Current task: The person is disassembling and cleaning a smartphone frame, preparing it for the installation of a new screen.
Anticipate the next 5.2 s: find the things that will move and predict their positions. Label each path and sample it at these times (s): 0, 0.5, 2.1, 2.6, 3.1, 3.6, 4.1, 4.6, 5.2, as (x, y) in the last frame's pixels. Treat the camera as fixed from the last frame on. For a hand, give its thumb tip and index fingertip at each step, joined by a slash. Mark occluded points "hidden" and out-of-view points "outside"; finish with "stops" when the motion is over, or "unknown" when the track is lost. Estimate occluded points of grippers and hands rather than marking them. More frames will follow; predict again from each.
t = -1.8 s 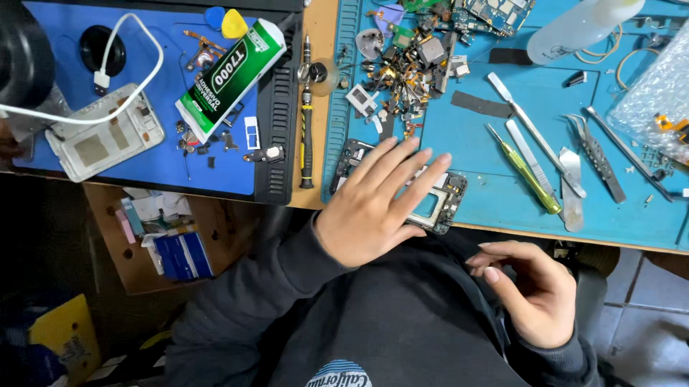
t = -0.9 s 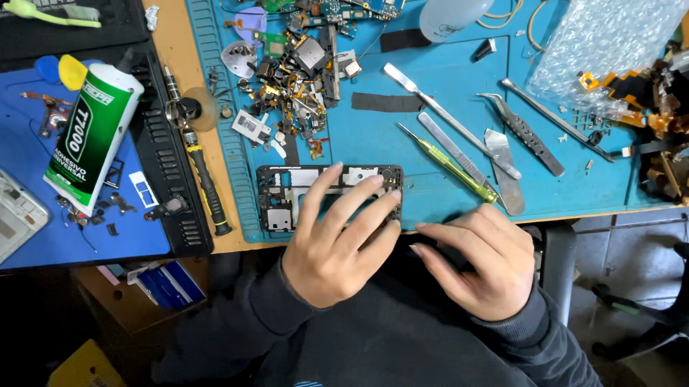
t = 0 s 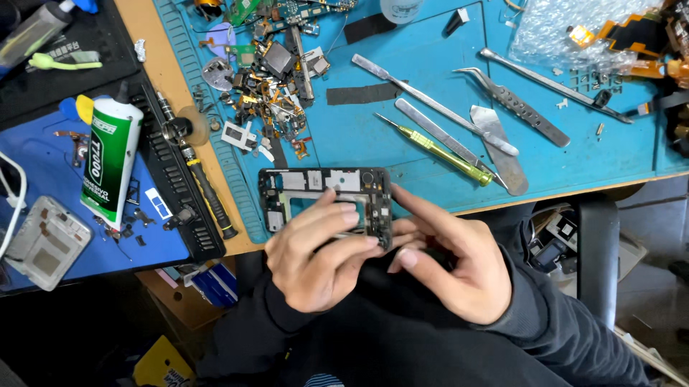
black smartphone frame: (325, 206) (324, 221) hidden (315, 203) (296, 203) (291, 202) (284, 207) (292, 203) (301, 200)
flat steel scalpel: (449, 143) (449, 143) (449, 143) (449, 143) (449, 143) (428, 138) (448, 131) (500, 215) (470, 235)
left hand: (381, 251)/(371, 235) (378, 272)/(389, 265) unknown
right hand: (402, 255)/(397, 188) (403, 245)/(382, 234) (367, 245)/(358, 200) (468, 271)/(443, 238) (467, 178)/(470, 170) (438, 148)/(450, 145) (452, 139)/(468, 144) (493, 203)/(511, 198) (467, 231)/(474, 223)

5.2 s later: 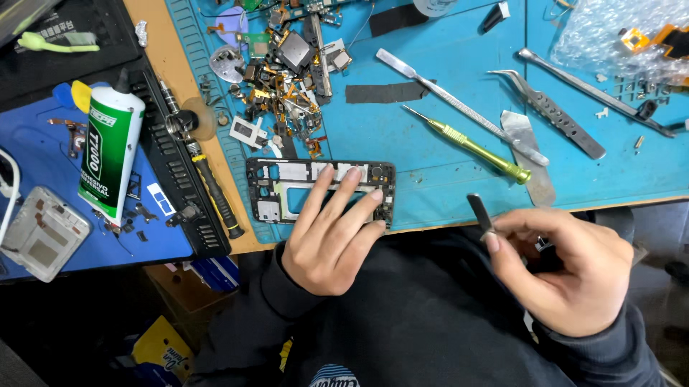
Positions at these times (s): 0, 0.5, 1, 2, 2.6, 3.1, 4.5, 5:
flat steel scalpel: (490, 234) (445, 173) (454, 155) stops
long thin metal pry tool: (595, 92) (595, 92) (595, 92) (654, 164) (460, 215) (403, 209) outside outside
yellow-green precision screwdriver: (469, 144) (452, 138) (474, 138) stops
left hand: (378, 225)/(382, 221) (381, 219)/(378, 219) (372, 238)/(373, 233) (373, 245)/(367, 239) (375, 247)/(370, 241) (375, 248)/(369, 243) (376, 247)/(371, 241) (369, 241)/(372, 240)
right hand: (490, 231)/(498, 224) (473, 175)/(483, 164) (534, 113)/(557, 106) (662, 190)/(618, 195) (438, 227)/(453, 212) (391, 224)/(382, 190) (673, 92)/outside outside

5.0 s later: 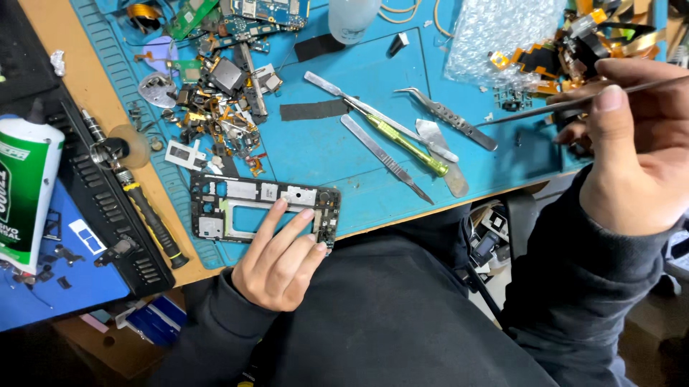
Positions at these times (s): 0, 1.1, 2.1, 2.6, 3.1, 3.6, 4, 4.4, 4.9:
long thin metal pry tool: (581, 102) (559, 89) (625, 76) (555, 158) (440, 209) (408, 239) (386, 247) (330, 233) (353, 181)
right hand: (612, 84)/(611, 68) (576, 83)/(552, 85) (605, 60)/(621, 72) (550, 148)/(560, 148) (397, 223)/(401, 209) (365, 240)/(376, 240) (351, 241)/(345, 242) (324, 237)/(319, 233) (335, 207)/(339, 189)

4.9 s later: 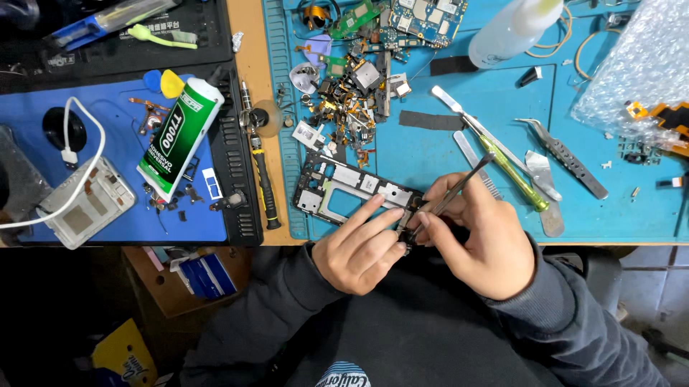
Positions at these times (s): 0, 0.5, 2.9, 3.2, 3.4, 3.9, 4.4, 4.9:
black smartphone frame: (357, 198) (355, 203) (355, 193) (352, 193) (356, 195) (349, 216) (341, 220) (341, 220)
long thin metal pry tool: (450, 197) (451, 192) (456, 145) (454, 144) (450, 152) (436, 165) (426, 162) (426, 133)
left hand: (406, 252)/(400, 246) (403, 262)/(396, 250) (392, 252)/(401, 227) (391, 255)/(401, 228) (397, 259)/(399, 231) (399, 272)/(400, 254) unknown
right hand: (426, 217)/(433, 201) (423, 218)/(427, 183) (425, 177)/(461, 109) (423, 177)/(459, 111) (421, 182)/(462, 114) (412, 193)/(466, 110) (404, 190)/(457, 109) (424, 141)/(446, 103)

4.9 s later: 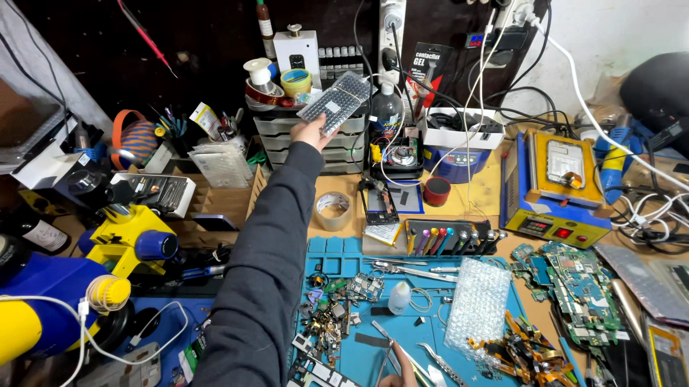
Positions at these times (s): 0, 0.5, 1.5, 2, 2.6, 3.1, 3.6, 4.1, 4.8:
black smartphone frame: (320, 376) (320, 376) (320, 376) (320, 376) (320, 376) (320, 376) (320, 376) outside outside
long thin metal pry tool: (383, 363) (383, 360) (381, 360) (380, 360) (379, 360) (378, 369) (396, 373) stops

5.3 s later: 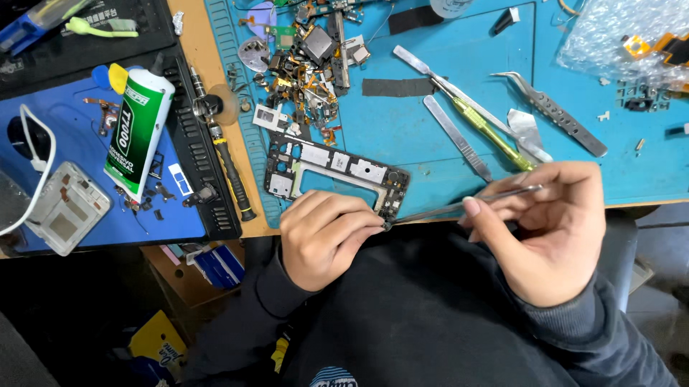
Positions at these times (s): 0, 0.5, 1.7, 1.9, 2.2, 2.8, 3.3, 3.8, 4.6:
long thin metal pry tool: (465, 205) (471, 236) (461, 240) (475, 241) (478, 220) (481, 217) (473, 140) stops
left hand: (380, 220)/(378, 222) (358, 213)/(372, 206) (383, 227)/(378, 227) (383, 227)/(378, 229) (381, 226)/(375, 227) (390, 228)/(367, 200) (402, 225)/(365, 162) (393, 226)/(361, 162) (387, 227)/(356, 165)
right hand: (470, 203)/(526, 183) (476, 236)/(471, 226) (470, 240)/(466, 236) (482, 239)/(481, 237) (501, 224)/(490, 217) (491, 213)/(494, 215) (396, 220)/(405, 204) (384, 221)/(388, 194) (374, 222)/(386, 209)

